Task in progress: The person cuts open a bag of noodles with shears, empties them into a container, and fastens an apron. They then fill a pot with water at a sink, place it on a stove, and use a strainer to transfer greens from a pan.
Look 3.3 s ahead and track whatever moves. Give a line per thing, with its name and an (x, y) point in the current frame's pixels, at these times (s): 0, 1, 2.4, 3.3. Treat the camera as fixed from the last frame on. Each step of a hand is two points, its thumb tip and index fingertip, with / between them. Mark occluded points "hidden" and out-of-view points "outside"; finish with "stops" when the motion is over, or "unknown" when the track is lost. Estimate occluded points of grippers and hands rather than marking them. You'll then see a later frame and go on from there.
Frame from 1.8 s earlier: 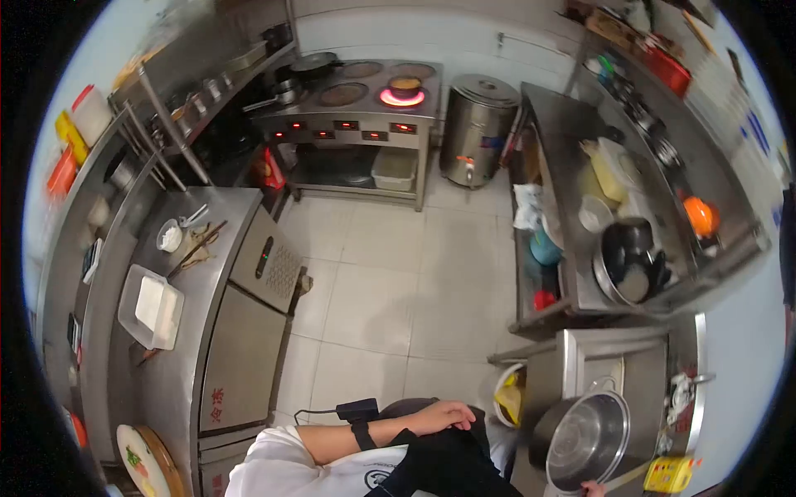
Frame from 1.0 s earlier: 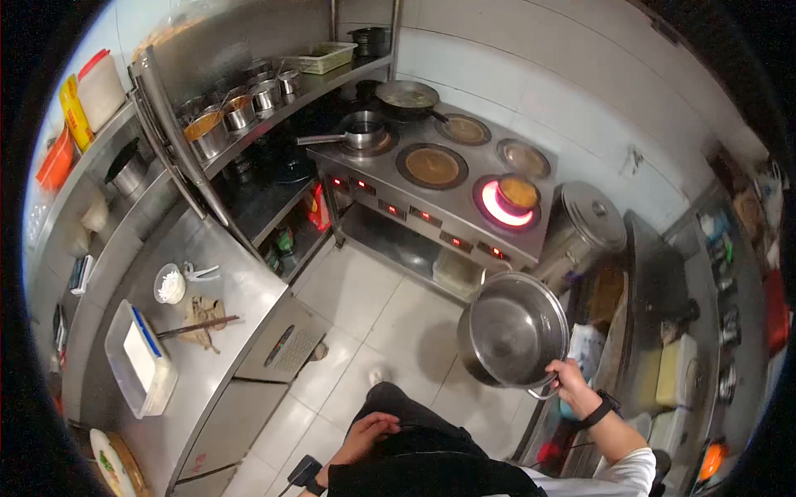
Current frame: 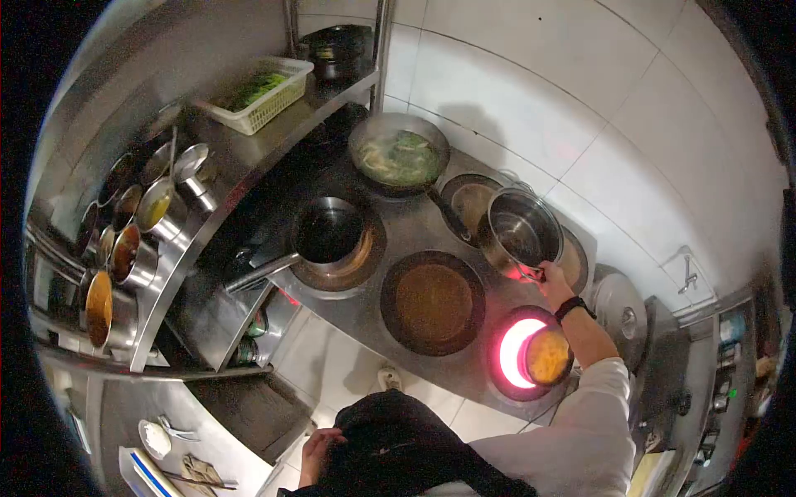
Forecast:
steel two-handled pot: (519, 232) (505, 210) stops
left hand: (325, 437)/(335, 434) (366, 413)/(370, 411) (587, 445)/(585, 446) (496, 447)/(501, 445)
right hand: (539, 262)/(538, 265) (611, 310)/(610, 298) (656, 485)/(658, 484) (662, 349)/(659, 348)

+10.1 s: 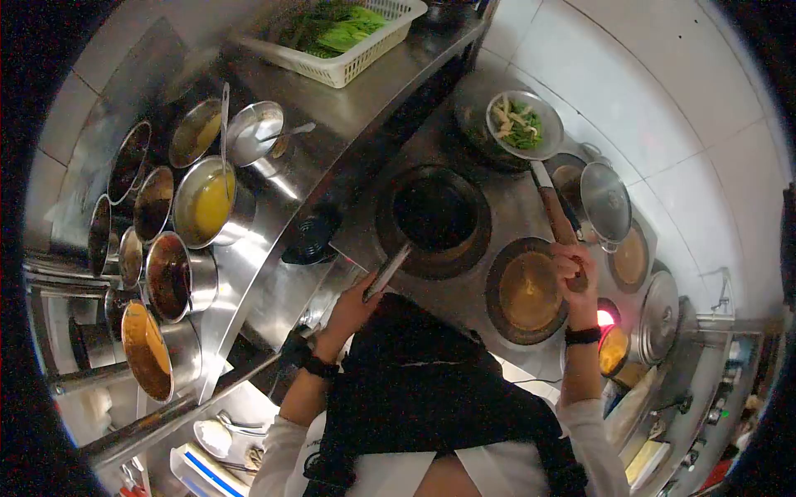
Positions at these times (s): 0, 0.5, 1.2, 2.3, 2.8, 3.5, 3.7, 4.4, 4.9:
wooden-handled mesh strainer: (527, 135) (529, 143) (499, 170) (546, 130) (550, 119) (507, 130) (507, 129) (527, 128) (534, 138)
long-handled steel saucepan: (434, 211) (446, 195) (450, 185) stops
cooked greens with pale strips: (516, 125) (517, 131) (488, 156) (454, 189) stops
left hand: (380, 295)/(374, 271) (399, 282)/(392, 255) (412, 271)/(404, 246) (391, 304)/(389, 284) (394, 337)/(397, 325) (398, 340)/(401, 327) (400, 339)/(403, 326) (396, 332)/(400, 319) (393, 329)/(398, 316)
right hand: (577, 249)/(571, 247) (576, 274)/(576, 258) (558, 344)/(559, 304) (568, 298)/(582, 256) (562, 225)/(574, 195) (568, 219)/(557, 212) (567, 215)/(555, 210) (576, 238)/(573, 229) (580, 248)/(569, 239)

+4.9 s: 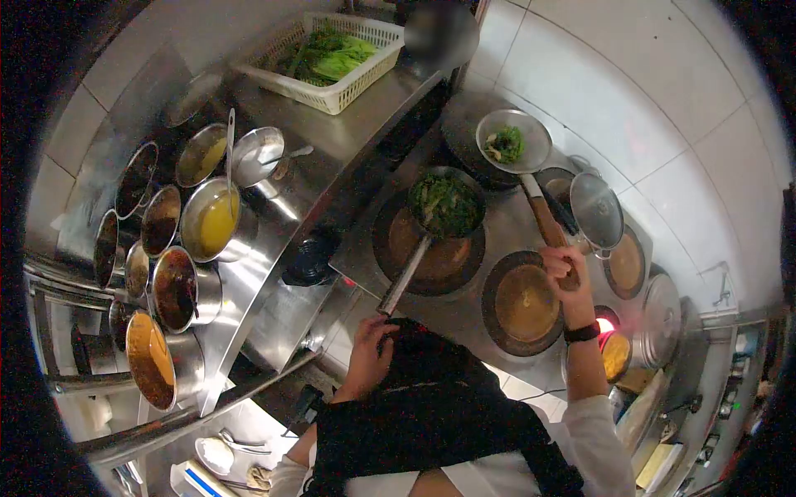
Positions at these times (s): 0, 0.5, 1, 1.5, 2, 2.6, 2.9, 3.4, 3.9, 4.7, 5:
wooden-handled mesh strainer: (516, 152) (482, 175) (465, 185) (535, 123) (517, 146) (486, 143) (502, 141) (519, 154) (471, 188) (537, 122) (526, 128)
left hand: (391, 341)/(395, 328) (396, 344)/(397, 326) (401, 343)/(401, 322) (392, 344)/(383, 319) (395, 345)/(387, 322) (390, 346)/(382, 324) (393, 349)/(393, 332) (403, 349)/(406, 336) (416, 350)/(420, 336) (400, 348)/(401, 337) (390, 349)/(392, 337)
right hand: (568, 253)/(556, 245) (541, 346)/(548, 299) (526, 358)/(532, 316) (558, 245)/(568, 209) (567, 239)/(564, 217) (551, 227)/(544, 227) (559, 236)/(549, 234) (575, 268)/(569, 267) (536, 356)/(547, 307) (561, 240)/(572, 206) (555, 233)/(562, 205)

